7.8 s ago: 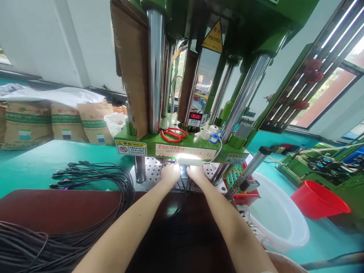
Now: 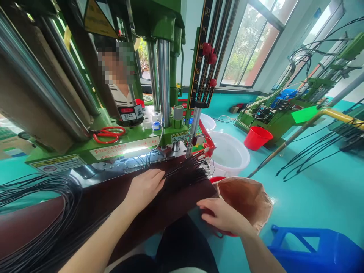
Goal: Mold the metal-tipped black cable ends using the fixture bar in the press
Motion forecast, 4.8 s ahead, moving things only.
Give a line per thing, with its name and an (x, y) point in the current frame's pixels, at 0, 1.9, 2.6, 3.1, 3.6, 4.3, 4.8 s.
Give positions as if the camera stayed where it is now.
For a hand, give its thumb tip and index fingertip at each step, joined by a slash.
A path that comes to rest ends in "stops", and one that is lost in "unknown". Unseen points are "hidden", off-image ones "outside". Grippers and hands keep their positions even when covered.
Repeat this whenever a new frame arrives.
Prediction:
black cable bunch with metal tips: hidden (197, 166) (192, 175) (186, 189) (182, 203) (162, 197) (176, 192)
metal fixture bar: hidden hidden hidden hidden hidden (165, 170) (180, 173)
left hand: (164, 178)/(164, 176) (195, 160)/(193, 166) (197, 177)/(197, 181) (194, 190)/(196, 197) (186, 186)/(189, 193) (167, 192)/(167, 197) (183, 189)/(181, 194)
right hand: (204, 215)/(194, 205) (197, 161)/(188, 152) (200, 158)/(186, 153) (188, 173)/(174, 168) (167, 186)/(158, 181) (179, 175)/(177, 174) (189, 178)/(182, 175)

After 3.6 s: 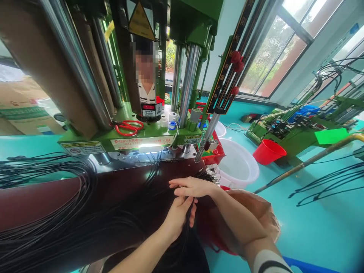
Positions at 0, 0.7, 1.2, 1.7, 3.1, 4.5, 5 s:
black cable bunch with metal tips: (188, 209) (168, 197) (182, 195) (180, 196) (175, 201) (174, 202) (173, 203)
metal fixture bar: hidden (174, 170) (188, 176) (184, 173) (181, 177) (179, 179) (178, 179)
left hand: (194, 191)/(195, 199) (174, 194)/(173, 198) (190, 194)/(186, 198) (188, 193)/(186, 196) (183, 189)/(179, 194) (173, 182)/(173, 189) (171, 183)/(170, 190)
right hand: (176, 188)/(167, 181) (187, 178)/(185, 177) (197, 184)/(190, 179) (193, 188)/(188, 181) (192, 190)/(186, 184) (191, 192)/(185, 185) (191, 193)/(185, 186)

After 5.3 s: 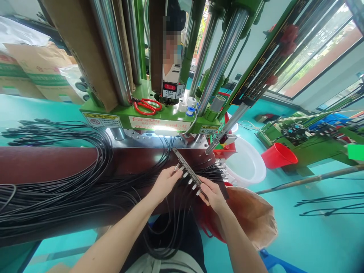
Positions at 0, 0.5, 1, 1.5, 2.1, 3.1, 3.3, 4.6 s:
black cable bunch with metal tips: (182, 190) (183, 191) (182, 191) (179, 193) (190, 186) (169, 171) (169, 171) (172, 168)
metal fixture bar: (189, 169) (187, 170) (187, 170) (182, 173) (195, 172) (165, 158) (164, 157) (167, 149)
left hand: (183, 170)/(180, 177) (183, 171)/(179, 178) (177, 167)/(178, 181) (175, 170)/(165, 184) (168, 178)/(169, 173) (154, 149)/(153, 153) stops

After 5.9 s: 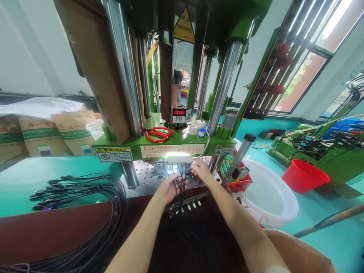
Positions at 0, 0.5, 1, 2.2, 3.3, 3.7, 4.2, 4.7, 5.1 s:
black cable bunch with metal tips: (181, 186) (176, 183) (186, 192) (179, 191) stops
metal fixture bar: hidden hidden hidden (188, 182) (162, 184) stops
left hand: (180, 175)/(180, 175) (177, 171)/(177, 166) (178, 173)/(188, 173) (180, 175)/(182, 177) (180, 175)/(182, 177) (181, 175)/(182, 179) (180, 175)/(182, 181) (184, 175)/(184, 184) (182, 177)/(181, 183)

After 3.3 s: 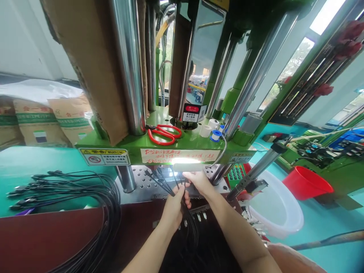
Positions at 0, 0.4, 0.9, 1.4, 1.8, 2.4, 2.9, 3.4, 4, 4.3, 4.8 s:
black cable bunch with metal tips: (181, 199) (181, 199) (182, 199) (184, 200) (182, 200) (182, 198) (185, 198) (189, 199) stops
left hand: (186, 183)/(188, 184) (187, 183)/(188, 187) (187, 183)/(187, 190) (190, 184)/(189, 193) (188, 185)/(185, 192) (189, 185)/(186, 190) (192, 187)/(191, 192) (197, 189)/(195, 197) (197, 189)/(195, 196) (197, 189)/(195, 196) (200, 192)/(197, 198)
right hand: (183, 173)/(189, 178) (182, 175)/(185, 180) (181, 178)/(185, 182) (181, 177)/(178, 181) (180, 183)/(176, 185) (181, 183)/(177, 185) (181, 179)/(183, 184) (182, 180)/(181, 182) (180, 180)/(185, 183) (181, 180)/(185, 183) (183, 180)/(178, 178)

